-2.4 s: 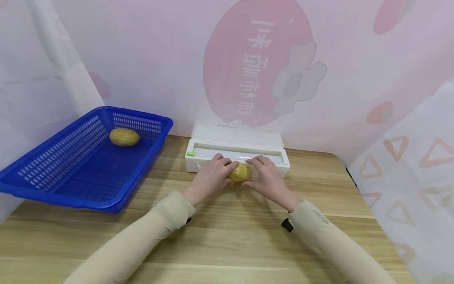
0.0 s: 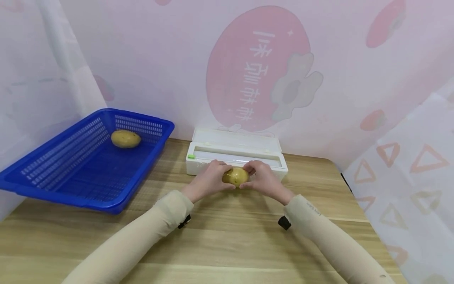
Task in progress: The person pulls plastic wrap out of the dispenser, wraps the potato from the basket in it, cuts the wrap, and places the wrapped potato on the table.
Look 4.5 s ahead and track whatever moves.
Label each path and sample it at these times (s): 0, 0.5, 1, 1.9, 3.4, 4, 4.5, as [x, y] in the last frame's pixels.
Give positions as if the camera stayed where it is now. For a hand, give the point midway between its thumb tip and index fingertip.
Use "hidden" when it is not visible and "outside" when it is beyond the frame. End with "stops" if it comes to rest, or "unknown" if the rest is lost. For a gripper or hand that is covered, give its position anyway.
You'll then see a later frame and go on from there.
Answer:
clear plastic wrap sheet: [237, 174] [237, 175] [228, 178] [221, 178] stops
left hand: [226, 178] [225, 179] [208, 161] [193, 159] stops
right hand: [232, 178] [233, 181] [233, 183] [223, 173] [184, 157] [188, 157] [191, 158]

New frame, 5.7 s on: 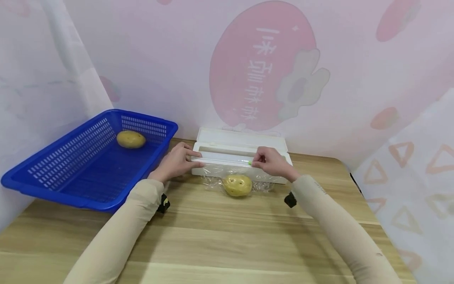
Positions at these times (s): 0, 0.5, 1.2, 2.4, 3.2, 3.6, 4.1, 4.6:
green slide cutter of the wrap dispenser: [252, 163] [270, 166] [273, 167] [289, 169] stops
left hand: [196, 161] [195, 160] [196, 160] [194, 164] [196, 171] [197, 172] [196, 171] [198, 178]
right hand: [245, 164] [264, 168] [269, 170] [268, 171] [269, 179] [267, 178] [267, 179] [264, 188]

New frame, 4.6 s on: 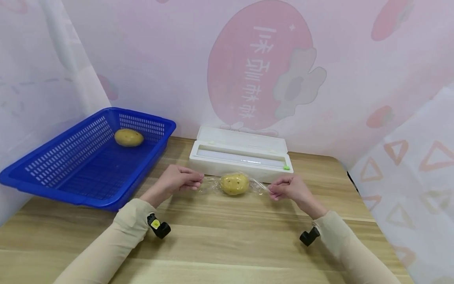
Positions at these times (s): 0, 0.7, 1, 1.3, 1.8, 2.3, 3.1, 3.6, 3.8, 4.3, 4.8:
clear plastic wrap sheet: [235, 184] [236, 186] [236, 186] [236, 186] [237, 185] [246, 187] [240, 185] [241, 200] [239, 201] [236, 200] [235, 202]
left hand: [195, 176] [197, 183] [196, 184] [195, 183] [196, 176] [225, 173] [225, 179] [226, 179] [228, 183] stops
right hand: [261, 187] [261, 191] [262, 192] [262, 193] [264, 191] [251, 173] [238, 177] [229, 185] [229, 186] [226, 187] [225, 187]

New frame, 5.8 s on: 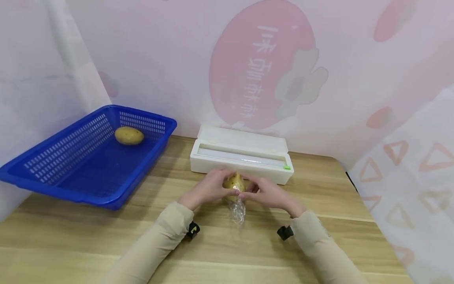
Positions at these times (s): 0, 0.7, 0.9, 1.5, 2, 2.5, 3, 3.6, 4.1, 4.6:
yellow potato: [235, 185] [235, 186] [235, 187] [234, 192] [234, 199] stops
left hand: [231, 181] [223, 204] [219, 203] [225, 204] [231, 202] [230, 199] [229, 194] [227, 192] [227, 188] [227, 187]
right hand: [231, 184] [235, 208] [234, 209] [233, 200] [234, 201] [233, 195] [226, 193] stops

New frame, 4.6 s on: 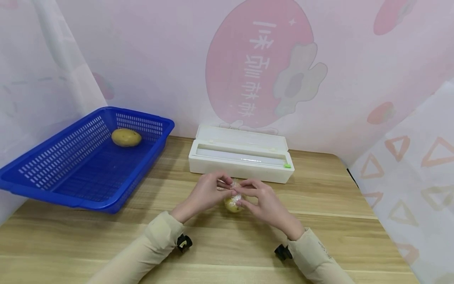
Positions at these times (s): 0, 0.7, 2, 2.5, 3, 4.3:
left hand: [226, 188] [231, 195] [229, 199] [228, 196] [227, 194] [221, 192]

